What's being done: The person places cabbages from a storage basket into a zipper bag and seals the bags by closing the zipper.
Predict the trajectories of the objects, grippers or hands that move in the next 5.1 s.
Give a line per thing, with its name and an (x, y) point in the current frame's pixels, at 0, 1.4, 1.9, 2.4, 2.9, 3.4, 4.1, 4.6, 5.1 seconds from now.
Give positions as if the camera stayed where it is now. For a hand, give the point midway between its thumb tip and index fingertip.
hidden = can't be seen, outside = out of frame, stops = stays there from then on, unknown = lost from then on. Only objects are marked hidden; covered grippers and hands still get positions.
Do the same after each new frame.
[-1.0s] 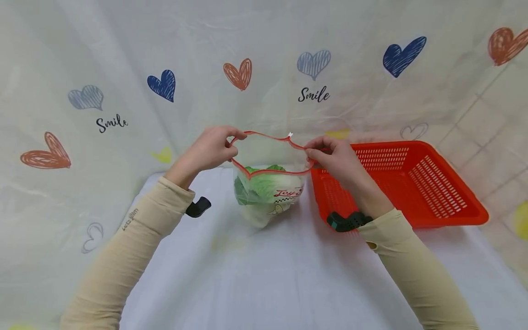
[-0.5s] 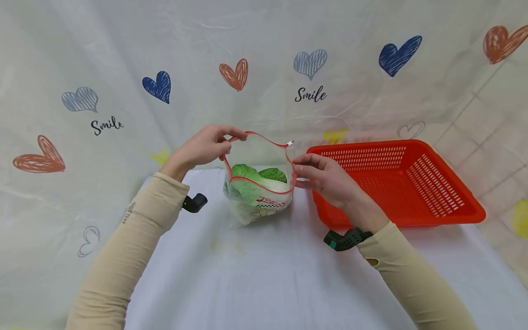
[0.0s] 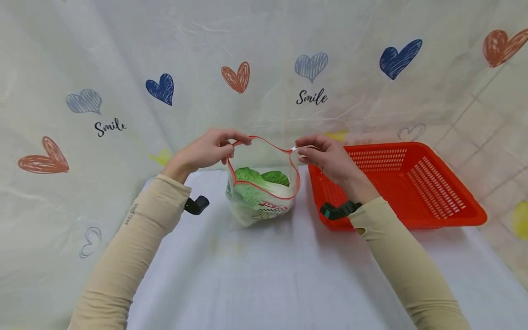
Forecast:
clear Toy Story zipper bag with cabbages: (262, 184) (259, 184) (264, 196) (263, 198) (264, 199) (265, 200) (272, 199) (284, 192) (284, 189)
left hand: (246, 146) (222, 167) (215, 169) (254, 149) (297, 154) (304, 159) (286, 166) (253, 170) (236, 163)
right hand: (305, 146) (308, 137) (314, 151) (309, 151) (311, 159) (312, 159) (322, 155) (345, 153) (353, 153)

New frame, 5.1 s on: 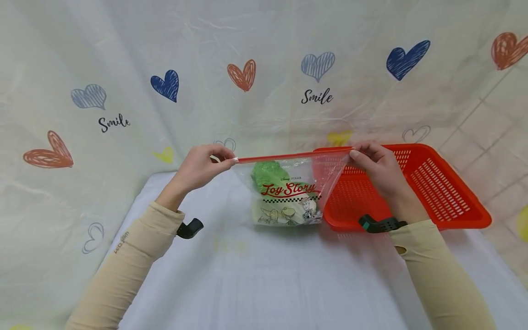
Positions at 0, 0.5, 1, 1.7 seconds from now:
clear Toy Story zipper bag with cabbages: (290, 189) (283, 178) (268, 168) hidden
left hand: (242, 162) (237, 146) (225, 150) unknown
right hand: (359, 153) (352, 147) (335, 151) unknown

